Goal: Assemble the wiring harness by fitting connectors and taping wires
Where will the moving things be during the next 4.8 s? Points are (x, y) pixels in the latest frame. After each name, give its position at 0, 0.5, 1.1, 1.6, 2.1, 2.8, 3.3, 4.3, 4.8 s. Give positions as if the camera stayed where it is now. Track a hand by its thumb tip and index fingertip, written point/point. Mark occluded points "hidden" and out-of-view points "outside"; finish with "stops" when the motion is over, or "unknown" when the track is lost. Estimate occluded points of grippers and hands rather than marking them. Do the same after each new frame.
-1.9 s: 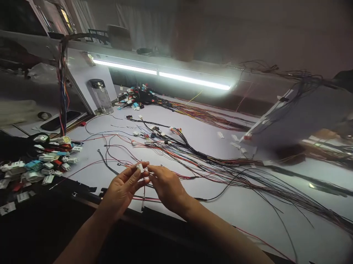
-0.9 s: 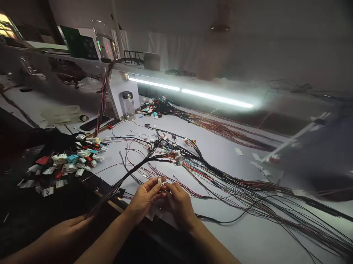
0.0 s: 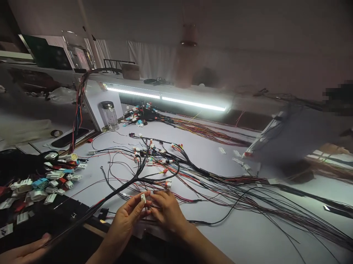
white plastic connector housing: (143, 198) (141, 207) (139, 208) (146, 192) (149, 183) (138, 182) (136, 184) stops
red wires with metal terminals: (179, 202) (161, 222) (160, 227) (166, 226) (167, 224) (159, 222) (159, 223) (158, 220) (158, 221)
left hand: (146, 201)/(148, 194) (142, 210)/(146, 201) (141, 211)/(146, 201) (147, 196)/(151, 188) (149, 188)/(153, 177) (140, 186)/(142, 177) (138, 190)/(141, 177) (131, 186)/(133, 179) (133, 187)/(134, 178)
right hand: (152, 209)/(148, 198) (156, 192)/(154, 183) (158, 184)/(156, 177) (160, 190)/(156, 189) (159, 189)/(156, 181) (158, 189)/(154, 191) (153, 184)/(151, 187) (147, 186)/(145, 191) (147, 188)/(148, 197)

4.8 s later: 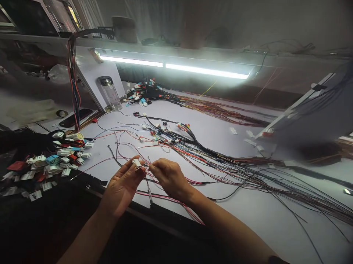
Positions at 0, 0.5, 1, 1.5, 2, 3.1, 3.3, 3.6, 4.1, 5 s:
white plastic connector housing: (137, 163) (137, 165) (138, 166) (137, 168) (133, 167) (136, 167) (136, 169) (137, 167) (138, 167) (147, 172)
left hand: (136, 166)/(137, 158) (135, 167)/(137, 161) (135, 167)/(135, 164) (135, 166)/(134, 168) (133, 168)/(131, 164) (136, 172)/(132, 165) (137, 172)/(132, 165) (139, 171)/(134, 164) (139, 170)/(138, 162) (146, 176)/(143, 169)
right hand: (150, 167)/(152, 175) (150, 168)/(153, 178) (149, 169)/(150, 178) (147, 170)/(145, 178) (146, 173)/(146, 182) (146, 171)/(148, 181) (147, 171)/(148, 180) (148, 171)/(148, 179) (150, 172)/(149, 181) (153, 177)/(153, 177)

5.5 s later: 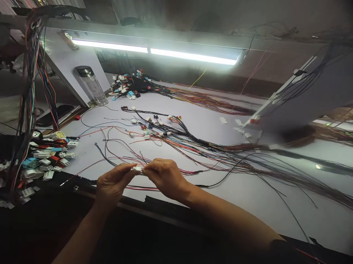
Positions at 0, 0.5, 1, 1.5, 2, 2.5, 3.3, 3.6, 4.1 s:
white plastic connector housing: (137, 169) (134, 173) (130, 159) (113, 136) (103, 137) (98, 131) hidden hidden hidden
red wires with metal terminals: (152, 189) (150, 189) (150, 191) (152, 182) (153, 161) (160, 159) (134, 158) (136, 160) (166, 168)
black connector with attached wires: hidden hidden hidden hidden (107, 178) (107, 178) (107, 178) (105, 175) (95, 176)
left hand: (136, 172)/(134, 166) (132, 172)/(130, 165) (128, 160)/(129, 150) (123, 137)/(128, 140) (110, 136)/(113, 138) (106, 130)/(110, 132) (104, 138)/(108, 140) (113, 168)/(111, 159) (110, 177)/(111, 169)
right hand: (143, 171)/(141, 174) (140, 174)/(139, 174) (138, 165)/(139, 176) (138, 165)/(148, 175) (173, 158)/(172, 163) (196, 166)/(195, 165) (127, 158)/(129, 154) (138, 151)/(139, 155) (124, 177)/(125, 170)

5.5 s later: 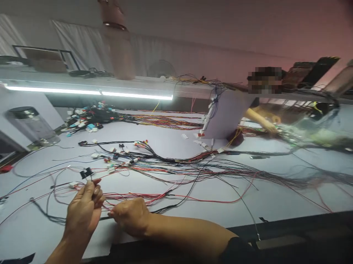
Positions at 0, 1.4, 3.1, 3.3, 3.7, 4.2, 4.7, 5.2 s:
white plastic connector housing: hidden hidden hidden hidden (63, 181) (76, 182) (53, 201) (61, 208)
red wires with metal terminals: (135, 197) (112, 209) hidden (129, 203) (131, 208) (129, 208) (122, 216) (131, 216)
black connector with attached wires: (86, 173) (44, 238) hidden hidden hidden (53, 235) stops
translucent white connector sleeves: hidden hidden hidden hidden (161, 154) (106, 186) (124, 168) (144, 182)
left hand: (99, 179)/(101, 181) (44, 220)/(40, 214) unknown
right hand: (107, 216)/(115, 219) (83, 191)/(86, 191) (199, 141)/(201, 139) unknown

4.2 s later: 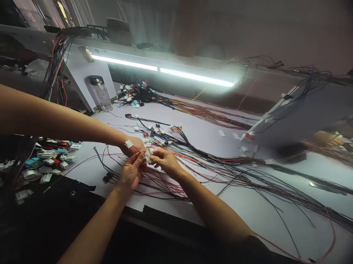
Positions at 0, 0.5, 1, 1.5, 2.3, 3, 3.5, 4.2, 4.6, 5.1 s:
white plastic connector housing: (129, 144) (115, 153) (118, 160) (116, 161) (135, 150) (148, 146) (150, 147) (141, 147) (136, 149) (137, 150)
red wires with metal terminals: (163, 181) (158, 185) (163, 187) (165, 188) (171, 190) (178, 194) (178, 195) (173, 194) (168, 189) (168, 190)
translucent white connector sleeves: (148, 155) (166, 145) (177, 163) (174, 162) stops
left hand: (145, 155)/(145, 151) (134, 164)/(134, 159) (136, 168)/(136, 165) (136, 170)/(136, 165) (153, 160)/(150, 158) (162, 158)/(159, 157) (164, 162)/(162, 160) (157, 158)/(154, 156) (152, 156)/(150, 155) (154, 158)/(152, 157)
right hand: (150, 158)/(149, 158) (167, 148)/(165, 147) (180, 165)/(177, 165) (176, 162)/(174, 157) (179, 156)/(177, 157) (183, 170)/(185, 172) (183, 169)/(182, 171) (167, 168)/(165, 166) (166, 167)/(165, 170) (166, 167)/(164, 172)

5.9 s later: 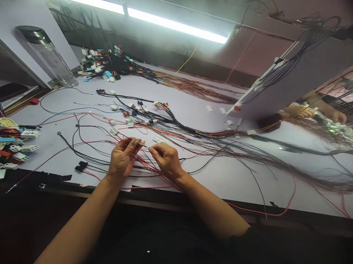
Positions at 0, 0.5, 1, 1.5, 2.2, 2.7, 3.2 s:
left hand: (136, 141)/(134, 139) (138, 142)/(136, 140) (140, 143)/(137, 142) (141, 144)/(139, 145) (141, 144)/(138, 143) (142, 145)/(141, 145) (140, 142)/(138, 141)

